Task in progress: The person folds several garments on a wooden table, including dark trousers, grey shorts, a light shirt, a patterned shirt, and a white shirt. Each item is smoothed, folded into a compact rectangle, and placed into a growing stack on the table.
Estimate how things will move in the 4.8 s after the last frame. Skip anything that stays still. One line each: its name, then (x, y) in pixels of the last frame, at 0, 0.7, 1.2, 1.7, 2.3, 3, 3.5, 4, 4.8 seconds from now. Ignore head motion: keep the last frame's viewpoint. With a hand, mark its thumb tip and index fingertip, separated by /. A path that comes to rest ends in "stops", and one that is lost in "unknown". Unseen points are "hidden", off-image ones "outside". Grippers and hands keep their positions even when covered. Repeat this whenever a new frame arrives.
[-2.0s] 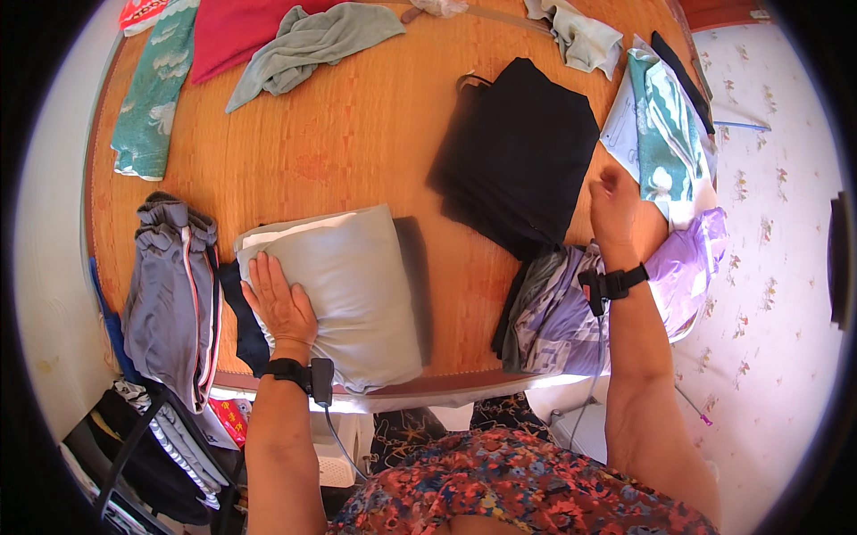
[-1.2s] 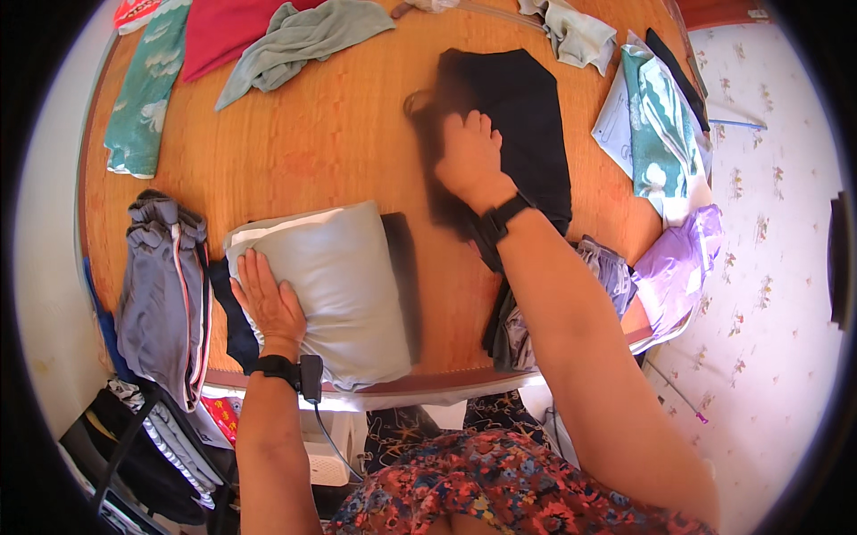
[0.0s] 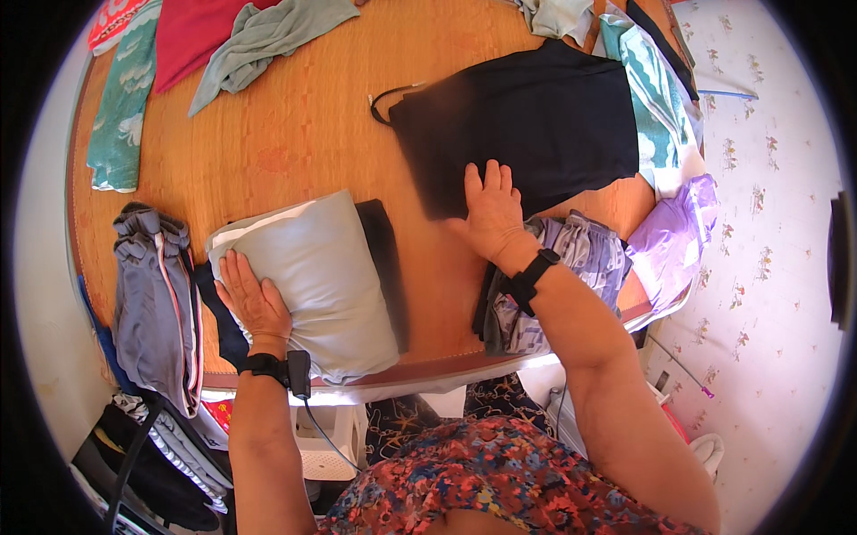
black trousers: (516, 130) (506, 137) (505, 130) (516, 130) (578, 123) (666, 142) (648, 153) (679, 252) (649, 330)
right hand: (455, 218)/(476, 167) (537, 126)/(540, 110) (469, 180)/(460, 141) (489, 130)/(485, 113) (788, 164)/(781, 164) (808, 213)/(788, 184) (790, 238)/(775, 212) (765, 321)/(763, 313) (655, 404)/(668, 382)

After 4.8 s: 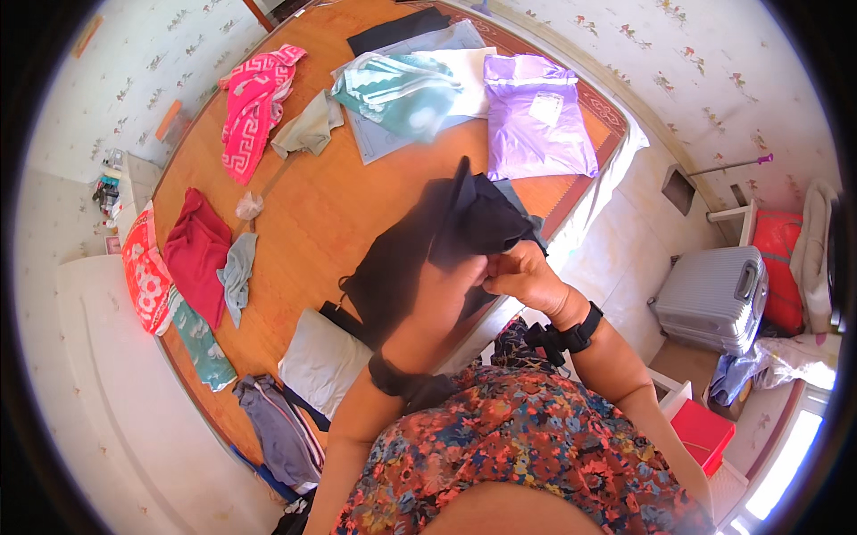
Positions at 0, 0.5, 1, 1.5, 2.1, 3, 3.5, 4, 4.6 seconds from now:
black trousers: (431, 243) (476, 227) (495, 223) (461, 222) (462, 224) (482, 205) (496, 202) (495, 196) (480, 232)
left hand: (487, 263)/(483, 223) (428, 208)/(468, 189) (461, 200)/(480, 183) (512, 236)/(517, 229) (517, 248)/(519, 256) (518, 237)/(514, 230) (520, 251)/(531, 225) (493, 232)/(502, 208) (408, 335)/(410, 326)
right hand: (481, 280)/(466, 258) (558, 215)/(551, 194) (574, 197)/(568, 176) (529, 218)/(521, 205) (523, 232)/(511, 227) (546, 241)/(537, 202) (554, 239)/(546, 197) (561, 213)/(553, 189) (649, 121)/(651, 115)

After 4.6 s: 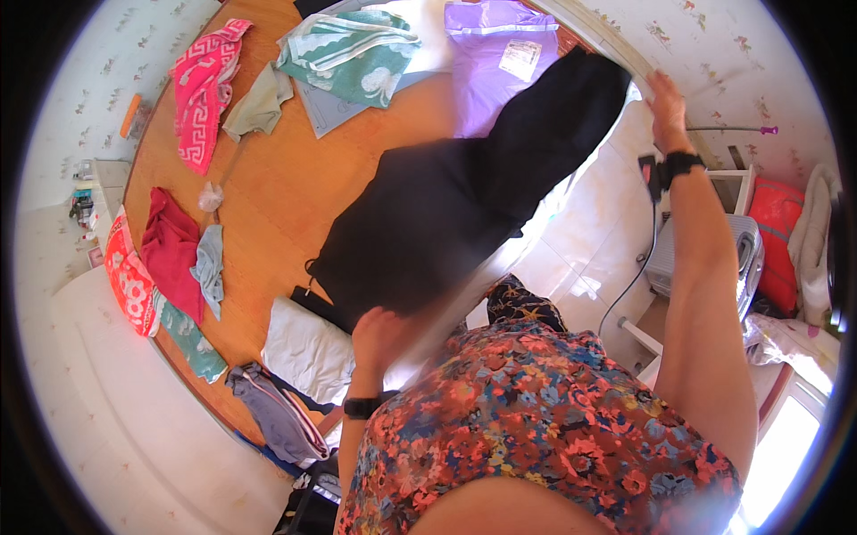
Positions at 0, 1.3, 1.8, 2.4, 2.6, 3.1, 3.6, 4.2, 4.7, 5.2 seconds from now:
black trousers: (449, 201) (466, 207) (472, 205) (469, 207) (466, 208) (473, 206) (462, 203) (391, 248) (413, 236) (415, 236)
left hand: (379, 318)/(380, 308) (391, 358)/(396, 355) (395, 350)/(400, 348) (398, 354)/(402, 351) (400, 355)/(403, 352) (394, 351)/(396, 346) (399, 361)/(398, 354) (374, 345)/(373, 336) (363, 294)/(345, 301) (370, 295)/(360, 300)
right hand: (646, 80)/(647, 72) (596, 126)/(603, 133) (598, 114)/(601, 112) (589, 114)/(597, 117) (585, 112)/(590, 117) (642, 95)/(641, 90) (640, 77)/(642, 70) (438, 284)/(430, 276) (525, 195)/(528, 186) (508, 188)/(510, 173)

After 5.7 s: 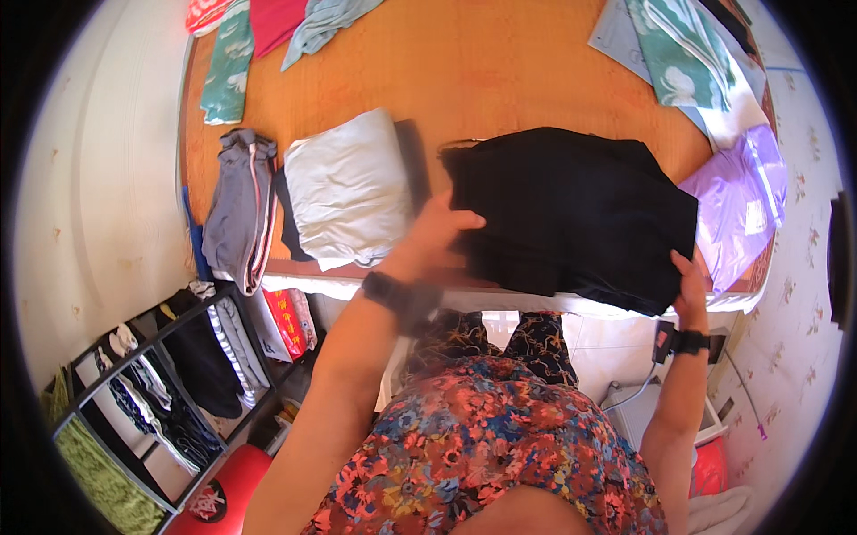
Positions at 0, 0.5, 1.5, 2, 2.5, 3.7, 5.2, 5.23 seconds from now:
black trousers: (569, 218) (531, 313) (636, 226) (598, 209) (633, 212) (597, 228) (540, 218) (540, 218)
left hand: (476, 222)/(474, 203) (425, 342)/(432, 310) (548, 236)/(554, 201) (525, 212)/(522, 199) (534, 268)/(544, 245) (525, 284)/(535, 273) (332, 224)/(326, 208) (334, 225)/(329, 210)
right hand: (673, 252)/(665, 242) (645, 362)/(643, 343) (657, 334)/(673, 277) (625, 266)/(633, 257) (649, 274)/(655, 254) (655, 253)/(667, 238) (396, 201)/(405, 188) (397, 202)/(405, 188)

